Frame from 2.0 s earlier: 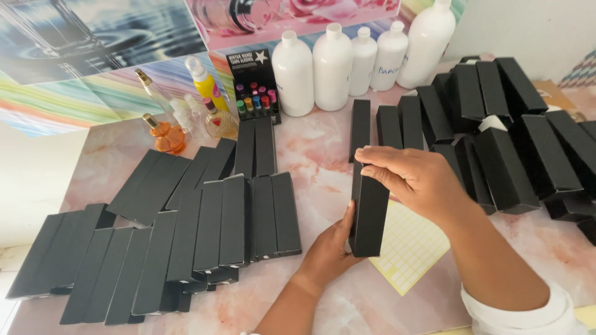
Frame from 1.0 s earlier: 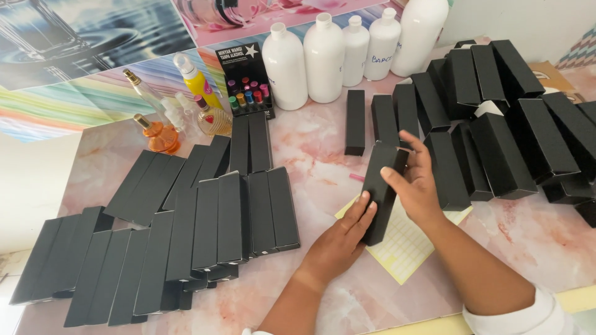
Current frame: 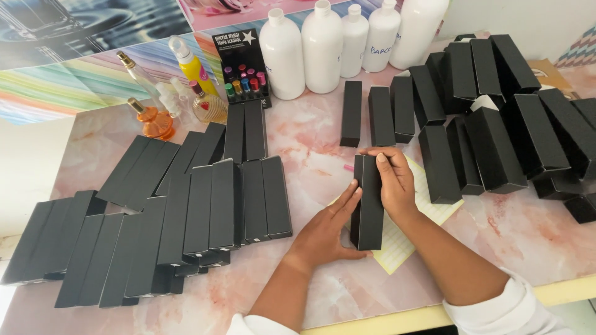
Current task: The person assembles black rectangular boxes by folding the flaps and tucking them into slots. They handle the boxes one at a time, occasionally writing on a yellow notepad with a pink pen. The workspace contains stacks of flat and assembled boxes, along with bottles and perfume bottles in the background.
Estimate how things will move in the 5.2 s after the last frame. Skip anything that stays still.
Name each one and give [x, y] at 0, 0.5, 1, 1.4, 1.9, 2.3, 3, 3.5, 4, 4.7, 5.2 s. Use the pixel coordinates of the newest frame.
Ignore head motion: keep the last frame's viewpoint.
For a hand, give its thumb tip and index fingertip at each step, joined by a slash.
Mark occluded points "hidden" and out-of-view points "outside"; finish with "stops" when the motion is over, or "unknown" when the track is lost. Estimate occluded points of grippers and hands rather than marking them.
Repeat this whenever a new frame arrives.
left hand: [368, 259]/[360, 189] [366, 255]/[357, 187] [358, 254]/[359, 211] [366, 251]/[353, 210] [373, 264]/[350, 212] [360, 244]/[343, 208] [356, 251]/[345, 210] [346, 241]/[365, 223] [343, 243]/[353, 212] [346, 239]/[353, 210] [343, 233]/[336, 200]
right hand: [381, 155]/[369, 154] [377, 160]/[371, 155] [370, 170]/[367, 153] [368, 166]/[365, 158] [368, 162]/[361, 162] [366, 170]/[372, 152] [383, 158]/[377, 155] [368, 162]/[370, 152] [370, 166]/[371, 148] [372, 167]/[372, 150] [368, 213]/[375, 187]

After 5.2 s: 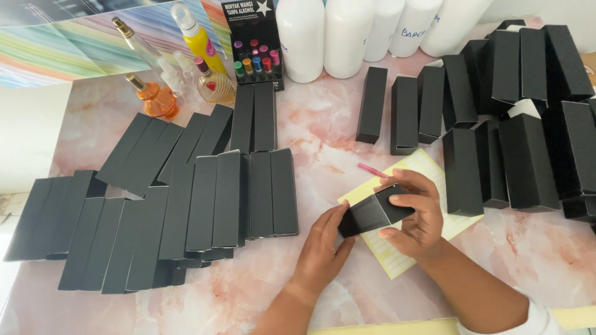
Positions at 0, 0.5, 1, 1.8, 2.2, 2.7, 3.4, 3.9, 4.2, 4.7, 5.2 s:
black rectangular box: [374, 211] [383, 226] [368, 216] [369, 232] [367, 220] [363, 224] [343, 217] [395, 208] [393, 201] [395, 204] [396, 214]
left hand: [351, 237]/[346, 203] [359, 249]/[357, 214] [361, 242]/[342, 214] [360, 250]/[349, 220] [363, 248]/[344, 214] [362, 252]/[344, 210] [353, 234]/[323, 211] [388, 258]/[379, 209] [363, 237]/[380, 210] [376, 245]/[383, 212] [399, 276]/[399, 230]
right hand: [384, 230]/[394, 202] [419, 241]/[402, 232] [394, 220]/[378, 208] [388, 249]/[385, 231] [389, 238]/[407, 205] [378, 238]/[398, 223] [350, 241]/[391, 187] [412, 176]/[413, 154] [401, 178]/[413, 150] [416, 180]/[416, 163] [424, 176]/[415, 170]

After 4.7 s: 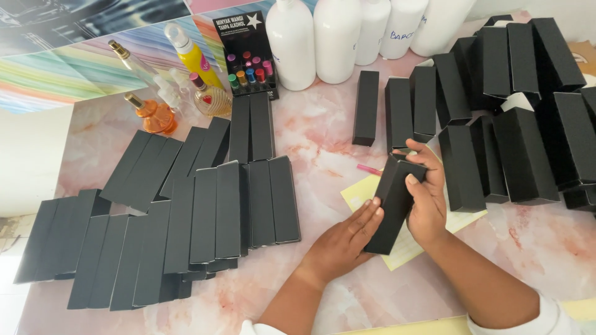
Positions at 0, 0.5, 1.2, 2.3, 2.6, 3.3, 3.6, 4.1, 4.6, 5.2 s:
black rectangular box: [393, 204] [394, 215] [388, 203] [366, 214] [362, 214] [360, 205] [370, 198] [372, 211] [372, 211] [376, 216]
left hand: [378, 246]/[381, 213] [402, 276]/[397, 230] [379, 237]/[366, 193] [372, 237]/[353, 199] [372, 241]/[352, 203] [362, 225]/[345, 193] [375, 239]/[350, 185] [367, 242]/[356, 201] [363, 239]/[356, 204] [372, 250]/[360, 196]
right hand: [411, 179]/[409, 163] [418, 175]/[409, 169] [393, 210]/[405, 176] [374, 229]/[384, 206] [368, 227]/[366, 206] [353, 240]/[380, 186] [372, 214]/[394, 172] [369, 228]/[375, 206] [365, 235]/[378, 182] [367, 241]/[374, 192]

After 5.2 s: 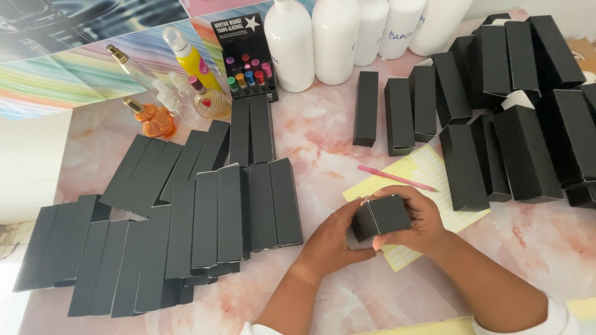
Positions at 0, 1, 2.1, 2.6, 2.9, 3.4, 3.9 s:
black rectangular box: [381, 218] [350, 214] [331, 201] [325, 204] stops
pink pen: [398, 178] [398, 178] [398, 178] [398, 178] [394, 175] [413, 150] [416, 158]
left hand: [377, 253]/[364, 198] [375, 234]/[367, 209] [345, 218]/[344, 197] [381, 279]/[389, 284] [417, 247]/[421, 220] [427, 246]/[414, 209] [428, 245]/[416, 209]
right hand: [372, 244]/[378, 194] [347, 230]/[343, 219] [336, 223]/[338, 213] [340, 247]/[338, 178] [402, 181]/[405, 167] [395, 176]/[401, 169] [384, 165]/[386, 175]

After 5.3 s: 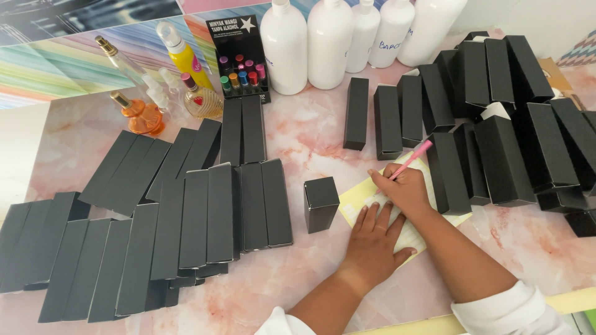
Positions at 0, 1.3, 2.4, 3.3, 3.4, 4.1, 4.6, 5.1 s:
black rectangular box: [320, 205] [320, 205] [320, 205] [356, 198] [363, 196] [315, 181] stops
pink pen: [405, 166] [407, 163] [388, 178] hidden hidden [374, 179] [380, 169] [380, 169]
left hand: [414, 248]/[402, 214] [413, 247]/[402, 214] [347, 225]/[305, 222] [364, 230]/[335, 180] [361, 236]/[339, 182] [347, 212]/[317, 189] stops
right hand: [372, 173]/[391, 190] [377, 172]/[394, 189] [381, 192]/[399, 196] [364, 206]/[371, 175] [375, 201]/[386, 165] [380, 207]/[388, 194] [377, 214]/[384, 196] [379, 215]/[384, 197]

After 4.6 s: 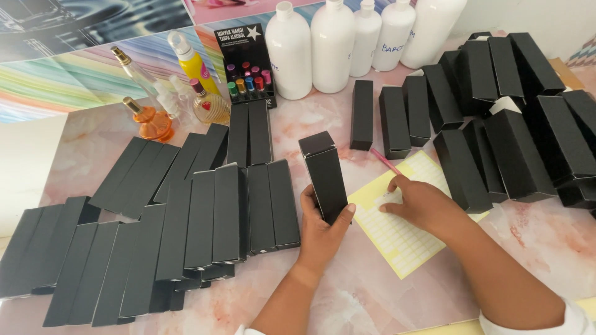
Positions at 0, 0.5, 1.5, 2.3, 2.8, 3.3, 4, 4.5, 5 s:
left hand: [354, 209]/[323, 189] [356, 210]/[325, 189] [355, 209]/[325, 190] [321, 204]/[321, 186] [321, 203]/[321, 186] [326, 204]/[323, 187] [325, 204]/[323, 186] [325, 203]/[323, 186] [324, 194]/[324, 184]
right hand: [387, 214]/[393, 196] [389, 214]/[393, 197] [389, 216]/[395, 198] [389, 215]/[396, 211] [388, 215]/[395, 208] [388, 217]/[396, 196] [388, 217]/[396, 200] [386, 214]/[391, 194] [374, 232]/[372, 230]

